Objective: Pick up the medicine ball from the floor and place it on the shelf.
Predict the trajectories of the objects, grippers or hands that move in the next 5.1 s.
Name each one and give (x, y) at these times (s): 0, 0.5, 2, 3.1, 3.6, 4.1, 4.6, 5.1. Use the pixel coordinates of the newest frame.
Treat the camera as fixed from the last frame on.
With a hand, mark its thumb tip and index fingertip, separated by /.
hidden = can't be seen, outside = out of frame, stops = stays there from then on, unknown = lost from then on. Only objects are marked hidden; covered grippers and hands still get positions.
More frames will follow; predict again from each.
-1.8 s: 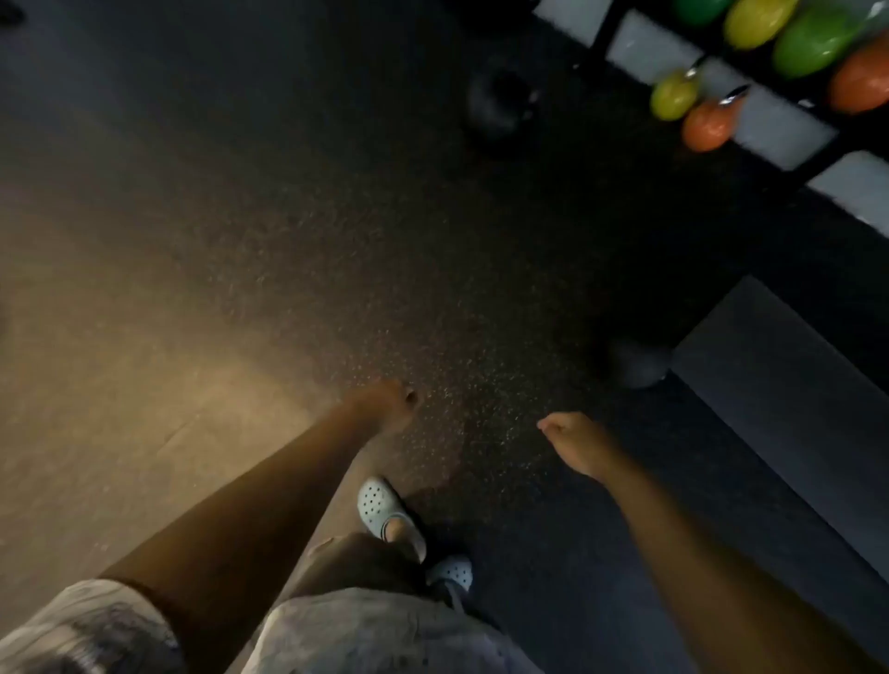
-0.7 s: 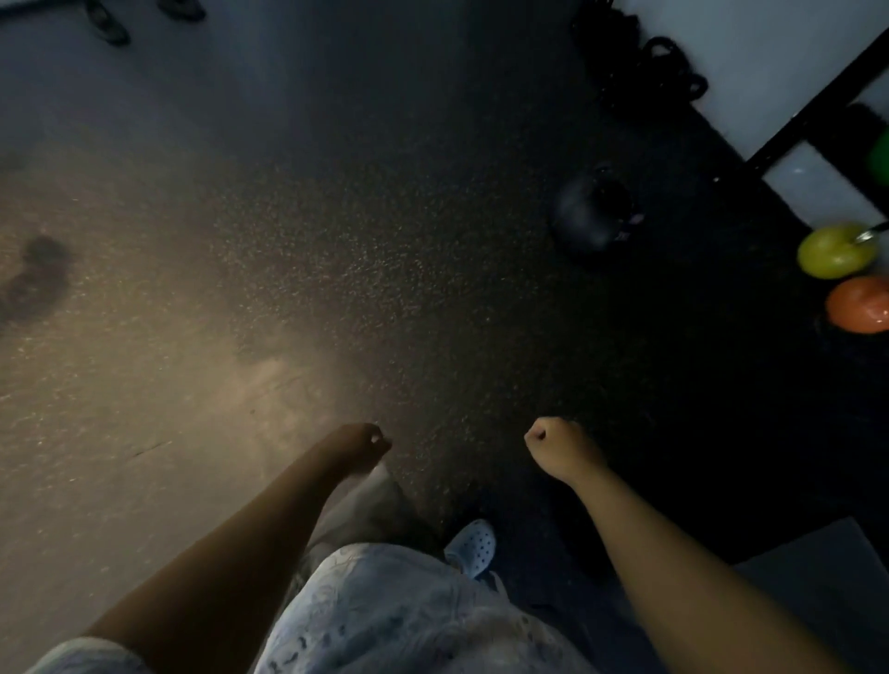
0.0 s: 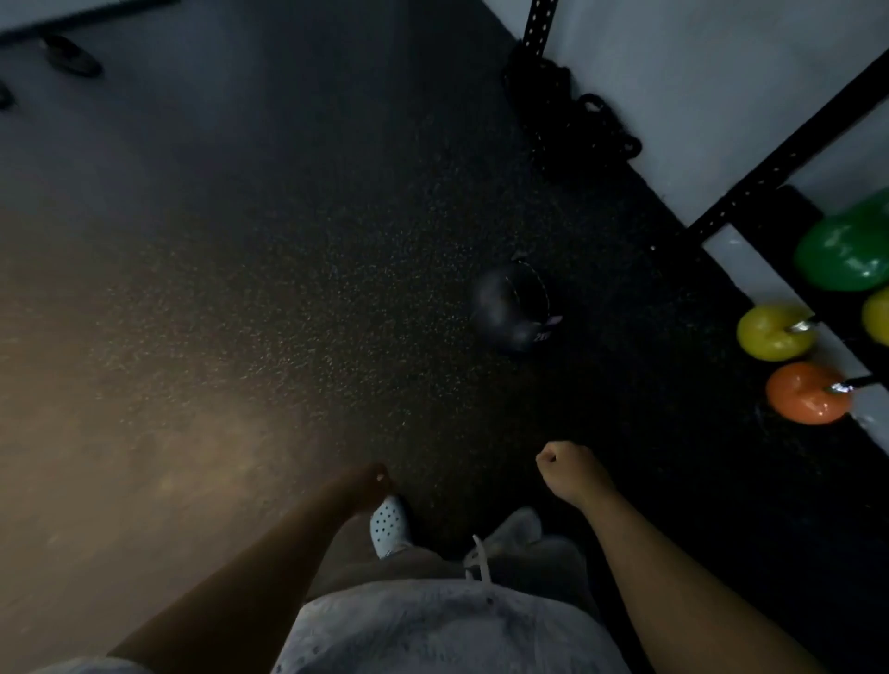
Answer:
black stitched medicine ball with purple tabs: (513, 307) (513, 307) (580, 230) hidden hidden hidden hidden hidden
left hand: (388, 478)/(385, 477) (484, 338)/(477, 345) (530, 192)/(521, 224) unknown
right hand: (544, 454)/(542, 472) (596, 308)/(604, 320) (636, 189)/(622, 212) unknown

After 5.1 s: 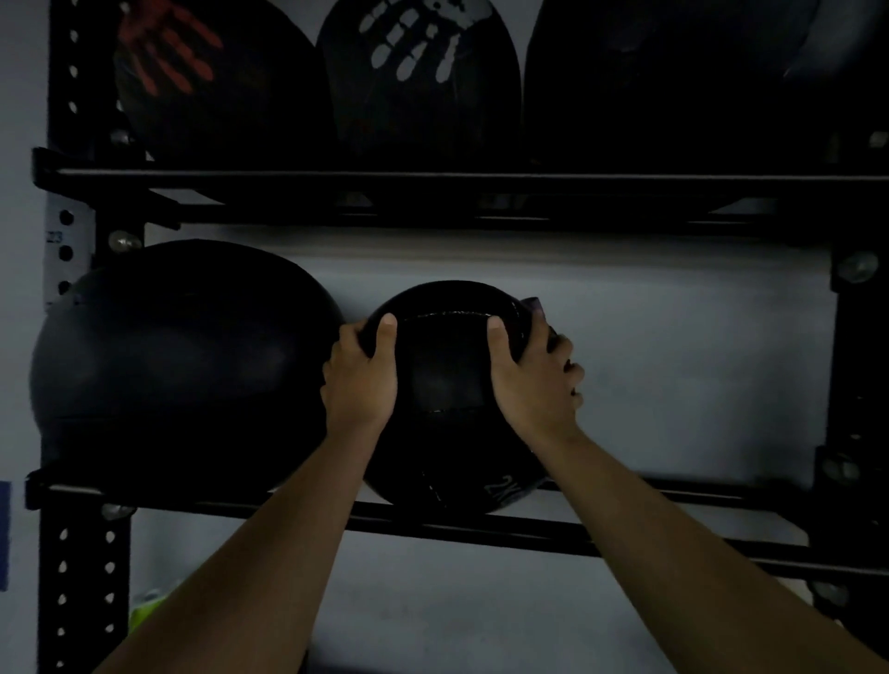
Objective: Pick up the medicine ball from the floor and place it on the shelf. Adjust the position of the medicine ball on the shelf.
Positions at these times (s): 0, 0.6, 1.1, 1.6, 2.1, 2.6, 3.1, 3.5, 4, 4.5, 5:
black stitched medicine ball with purple tabs: (456, 397) (455, 396) (464, 398) (504, 400) stops
large black leather medicine ball: (702, 76) (702, 76) (702, 76) (702, 76) (702, 76) (680, 49) (678, 42) (707, 12) outside outside (829, 309)
left hand: (384, 314)/(371, 324) (464, 345)/(417, 292) (457, 316)/(395, 300) (553, 208)/(536, 198) (642, 11)/(618, 5) outside outside outside outside outside/(696, 25) (791, 200)/(688, 251)
right hand: (496, 322)/(530, 313) (499, 327)/(514, 301) (500, 287)/(489, 288) (615, 186)/(600, 196) (854, 6)/(828, 41) outside outside outside outside unknown

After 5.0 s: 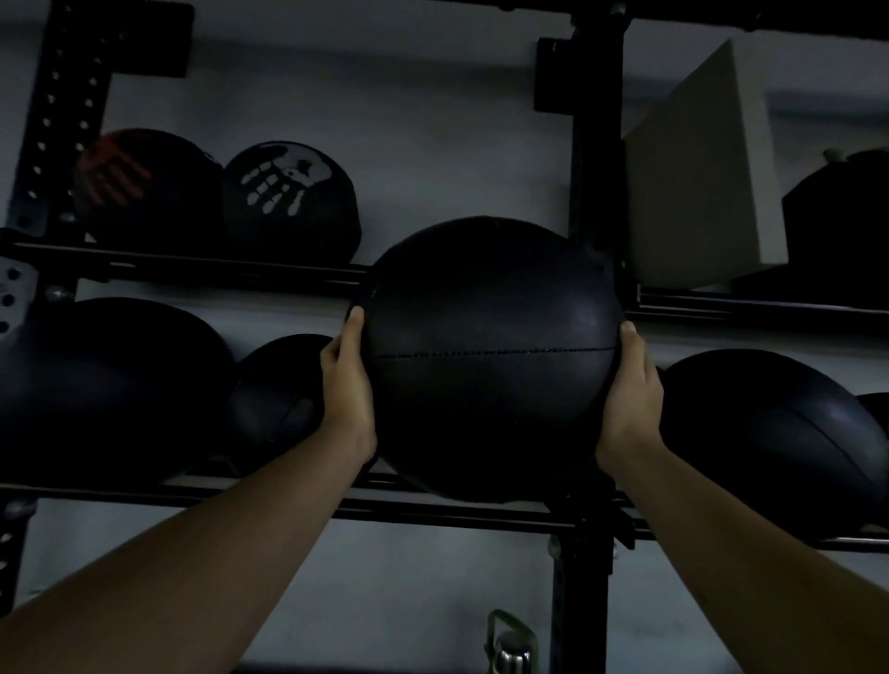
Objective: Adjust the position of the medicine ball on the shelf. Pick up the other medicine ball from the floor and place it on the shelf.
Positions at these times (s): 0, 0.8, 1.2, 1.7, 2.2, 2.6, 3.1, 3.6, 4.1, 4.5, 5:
large black leather medicine ball: (490, 359) (487, 422) (481, 420) (478, 409) hidden hidden hidden hidden hidden hidden hidden
left hand: (366, 313)/(381, 327) (455, 343)/(438, 332) (457, 343)/(440, 331) (439, 393)/(411, 369) outside outside outside unknown
right hand: (621, 324)/(600, 334) (536, 348)/(530, 341) (535, 348)/(531, 340) (550, 415)/(566, 390) outside outside unknown

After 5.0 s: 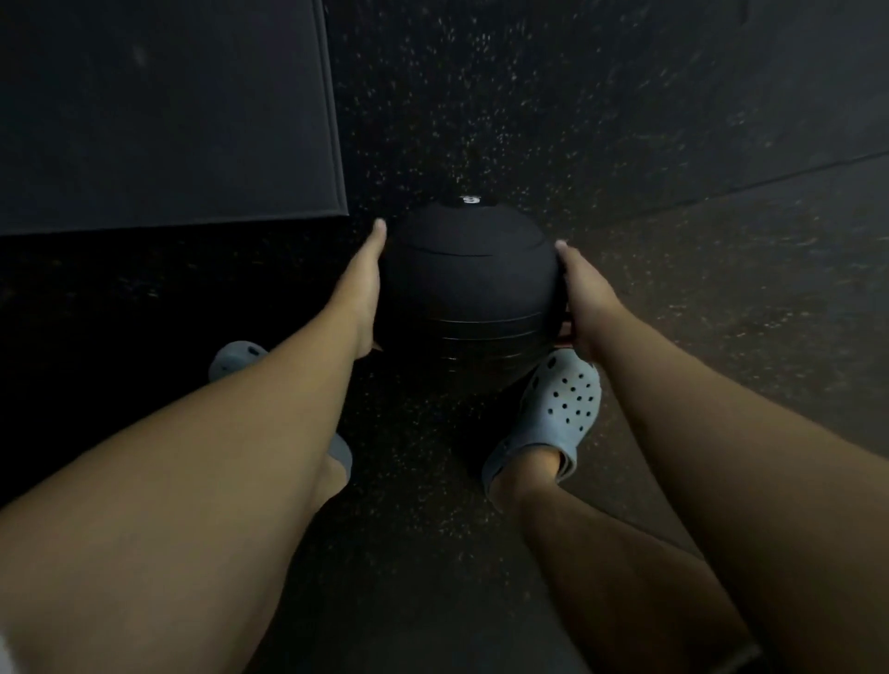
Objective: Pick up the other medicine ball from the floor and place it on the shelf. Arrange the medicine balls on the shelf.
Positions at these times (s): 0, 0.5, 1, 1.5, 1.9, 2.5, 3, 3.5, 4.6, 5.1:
left hand: (389, 223)/(410, 261) (298, 176)/(373, 239) unknown
right hand: (549, 245)/(528, 268) (628, 154)/(545, 208) unknown

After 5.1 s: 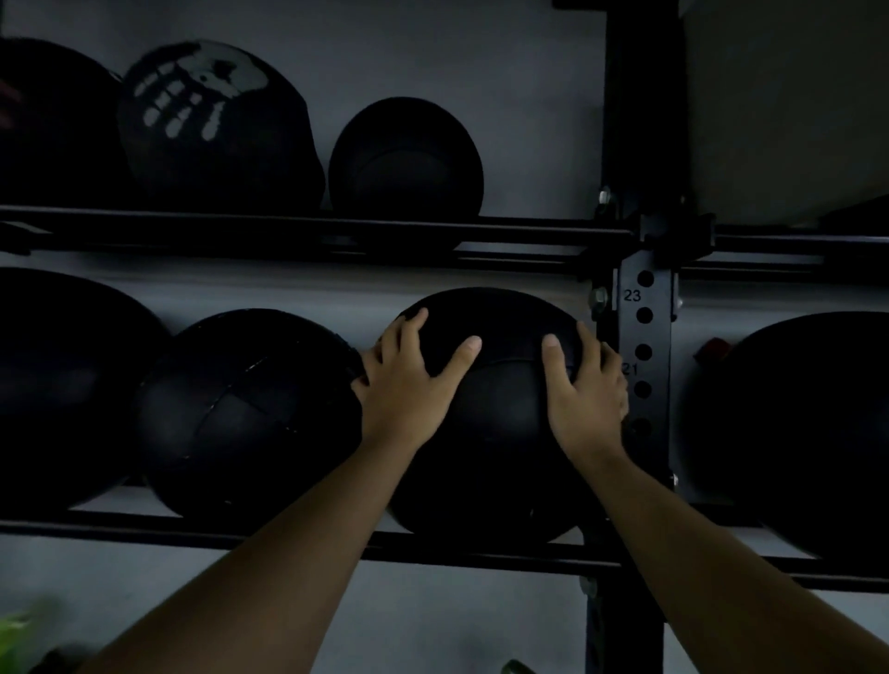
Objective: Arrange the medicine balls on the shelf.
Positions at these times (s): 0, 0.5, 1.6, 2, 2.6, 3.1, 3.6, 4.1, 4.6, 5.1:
black stitched medicine ball with purple tabs: (253, 414) (253, 414) (261, 416) (251, 417) (268, 417) (268, 414) (270, 419) (277, 420) (306, 402) (306, 402)
large black leather medicine ball: (493, 414) (496, 418) (433, 422) (284, 392) stops
left hand: (473, 339)/(427, 308) (474, 352)/(428, 309) (261, 320)/(240, 297) (210, 332)/(213, 312) (199, 341)/(192, 321) (219, 334)/(212, 313) (217, 333)/(208, 319) (208, 334)/(204, 317) outside outside
right hand: (549, 340)/(578, 322) (556, 352)/(578, 325) (406, 347)/(423, 321) (235, 351)/(288, 336) (266, 317)/(283, 309) (261, 330)/(281, 311) (268, 341)/(288, 317) (251, 348)/(288, 326) outside/(51, 294) outside/(46, 288)

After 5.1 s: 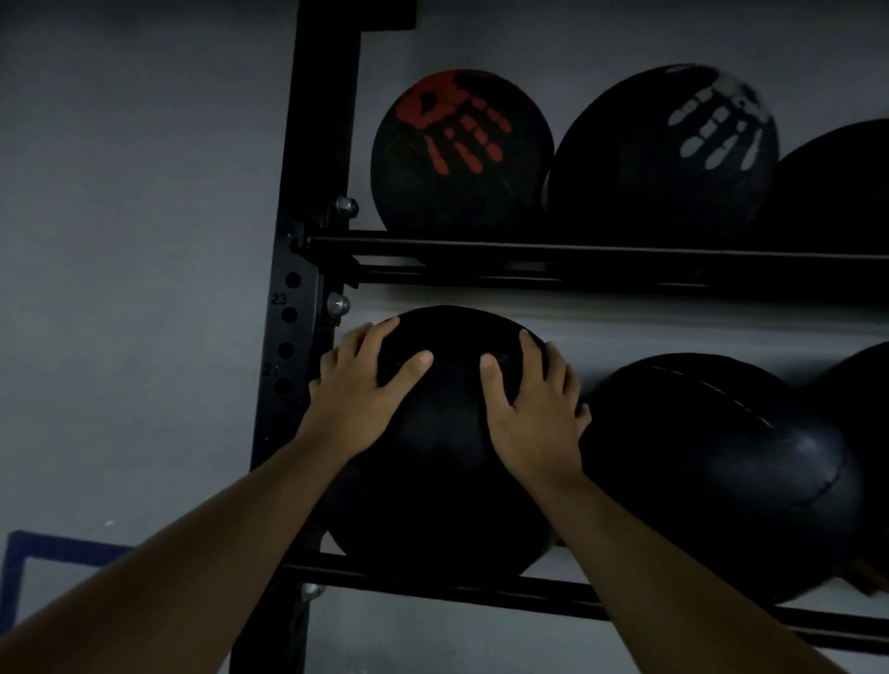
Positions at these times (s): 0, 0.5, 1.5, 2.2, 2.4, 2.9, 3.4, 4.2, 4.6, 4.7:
small black rubber slam ball: (840, 195) (840, 195) (840, 195) (876, 193) (878, 193) (872, 194) outside outside outside outside
left hand: (426, 353)/(399, 316) (424, 346)/(395, 318) outside/(877, 197) outside outside outside/(847, 122) outside/(853, 122) (874, 111)/(833, 94) (684, 94)/(655, 71) (666, 113)/(644, 85)
right hand: (489, 359)/(524, 331) (492, 356)/(519, 326) outside outside outside outside outside outside/(868, 104) (739, 87)/(726, 58) (698, 100)/(690, 65)

